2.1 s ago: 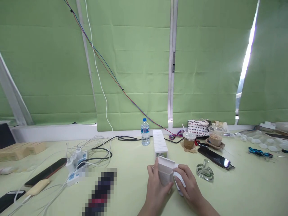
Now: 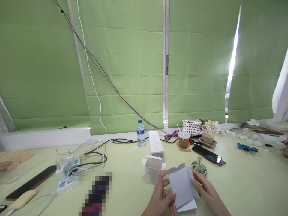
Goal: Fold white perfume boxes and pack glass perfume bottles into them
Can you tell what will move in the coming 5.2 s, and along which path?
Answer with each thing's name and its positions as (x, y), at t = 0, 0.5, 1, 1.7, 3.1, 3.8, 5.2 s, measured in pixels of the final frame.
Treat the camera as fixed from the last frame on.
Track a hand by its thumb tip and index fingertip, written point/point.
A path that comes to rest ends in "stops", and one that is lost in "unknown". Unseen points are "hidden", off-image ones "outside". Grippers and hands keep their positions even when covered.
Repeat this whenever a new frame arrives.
white perfume box with green picture: (153, 171) (153, 171) (153, 171) (160, 181) stops
white cardboard insert: (183, 188) (178, 193) (183, 184) (156, 158) (159, 169) (160, 172) (160, 172)
round glass perfume bottle: (199, 169) (199, 169) (199, 169) (199, 169) (199, 169) (199, 169) (161, 168)
silver perfume cap: (199, 159) (199, 159) (199, 159) (199, 159) (199, 159) (199, 159) (167, 164)
left hand: (174, 191)/(170, 172) (171, 183)/(173, 183) (144, 169)/(139, 161) (154, 184)/(154, 166) (156, 185)/(157, 173) stops
right hand: (193, 178)/(187, 170) (188, 185)/(180, 176) (192, 175)/(189, 177) (172, 152)/(168, 154) (168, 172)/(165, 176) (181, 167)/(178, 164) (168, 168)/(163, 162)

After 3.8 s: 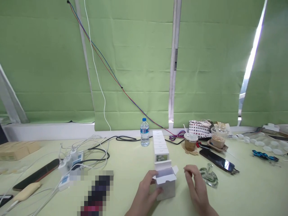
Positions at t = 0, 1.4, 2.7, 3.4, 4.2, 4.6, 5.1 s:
round glass perfume bottle: (209, 176) (166, 173) (164, 175) (164, 175) (164, 175) (164, 175) hidden
silver perfume cap: (210, 166) (173, 169) (165, 175) (165, 175) (165, 175) (165, 175) hidden
left hand: (160, 189)/(161, 177) (161, 190)/(160, 176) (159, 189)/(160, 178) (158, 187)/(159, 175) (157, 188)/(160, 174) (159, 185)/(154, 177) (156, 174)/(151, 176)
right hand: (189, 174)/(185, 170) (174, 174)/(168, 166) (177, 166)/(173, 168) (168, 168)/(163, 168) (169, 173)/(161, 172) (172, 177)/(164, 173) (174, 174)/(164, 174)

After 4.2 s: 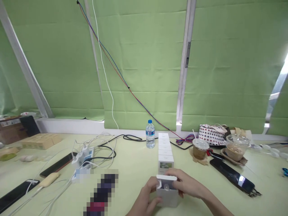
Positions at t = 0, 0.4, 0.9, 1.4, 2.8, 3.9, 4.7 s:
left hand: (159, 198)/(163, 184) (161, 196)/(157, 186) (159, 183)/(154, 184) (158, 181)/(155, 184) (163, 192)/(161, 182) (162, 192)/(159, 182) (160, 191)/(163, 189)
right hand: (172, 185)/(164, 182) (176, 191)/(167, 184) (178, 190)/(167, 186) (174, 186)/(166, 180) (168, 183)/(162, 185) (168, 181)/(165, 185) (173, 185)/(165, 185)

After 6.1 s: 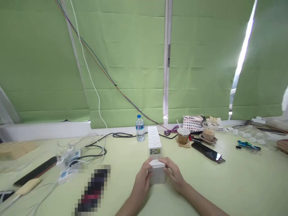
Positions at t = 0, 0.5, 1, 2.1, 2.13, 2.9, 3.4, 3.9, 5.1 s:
white perfume box with green picture: (157, 173) (156, 173) (156, 172) (152, 158) (152, 158) (159, 156) (155, 157) (157, 160) (149, 166)
left hand: (150, 173)/(153, 168) (150, 173)/(152, 163) (151, 173)/(151, 167) (154, 162)/(145, 150) (154, 162)/(146, 149) (147, 147)/(149, 141) (145, 144)/(150, 139) (149, 157)/(153, 156) (146, 175)/(154, 158)
right hand: (164, 167)/(158, 161) (163, 169)/(157, 160) (165, 166)/(157, 163) (165, 161)/(168, 149) (163, 162)/(167, 149) (156, 160)/(157, 149) (159, 155)/(161, 144) (159, 160)/(160, 154) (157, 164)/(154, 154)

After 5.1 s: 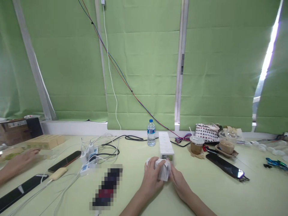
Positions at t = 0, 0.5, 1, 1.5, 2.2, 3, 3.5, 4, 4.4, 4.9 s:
white perfume box with green picture: (161, 170) (160, 167) (159, 167) (145, 163) (157, 164) (151, 162) (132, 148) stops
white cardboard insert: hidden hidden (166, 169) (172, 178) (173, 181) (173, 181) (173, 179) (174, 176) stops
silver perfume cap: hidden hidden hidden hidden hidden hidden hidden hidden (179, 185) (195, 188)
left hand: (158, 179)/(166, 162) (157, 177)/(160, 159) (155, 176)/(163, 161) (142, 170)/(150, 155) (150, 158)/(158, 159) (147, 157)/(143, 154) (157, 168)/(155, 166) (171, 191)/(169, 170) (171, 190)/(167, 166) (169, 202)/(174, 180)
right hand: (169, 169)/(165, 159) (170, 169)/(165, 167) (166, 170)/(167, 172) (181, 175)/(184, 178) (169, 180)/(167, 170) (169, 178)/(172, 184) (176, 182)/(180, 189) (179, 184)/(180, 185) (183, 187)/(181, 191) (198, 192)/(193, 189)

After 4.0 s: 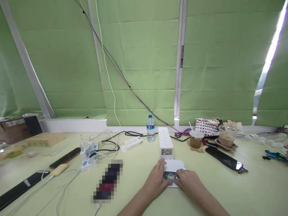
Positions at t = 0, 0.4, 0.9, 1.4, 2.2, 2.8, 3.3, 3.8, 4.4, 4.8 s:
white cardboard insert: (174, 170) (173, 169) (173, 169) (173, 169) (169, 173) (154, 177) (124, 142) (126, 139) stops
round glass perfume bottle: (170, 176) (170, 176) (171, 182) (174, 191) (192, 186) (189, 172) (194, 171) stops
silver perfume cap: hidden (179, 178) (194, 181) (203, 173) stops
white perfume box with green picture: (167, 153) (167, 153) (167, 153) (167, 153) (167, 153) (167, 153) (164, 156) (161, 162) (158, 162) (148, 165)
left hand: (170, 184)/(168, 164) (171, 184)/(166, 160) (169, 195)/(173, 173) (180, 214)/(175, 188) (167, 182)/(167, 179) (151, 168)/(146, 167) (134, 147)/(130, 143) (161, 183)/(162, 152) (163, 174)/(160, 155) (152, 179)/(157, 160)
right hand: (179, 178)/(180, 179) (183, 180)/(180, 184) (197, 185)/(192, 182) (193, 185)/(192, 183) (200, 174)/(196, 179) (196, 162)/(189, 160) (171, 153)/(168, 148) (168, 159)/(161, 159) (167, 163)/(165, 165) (167, 168)/(170, 172)

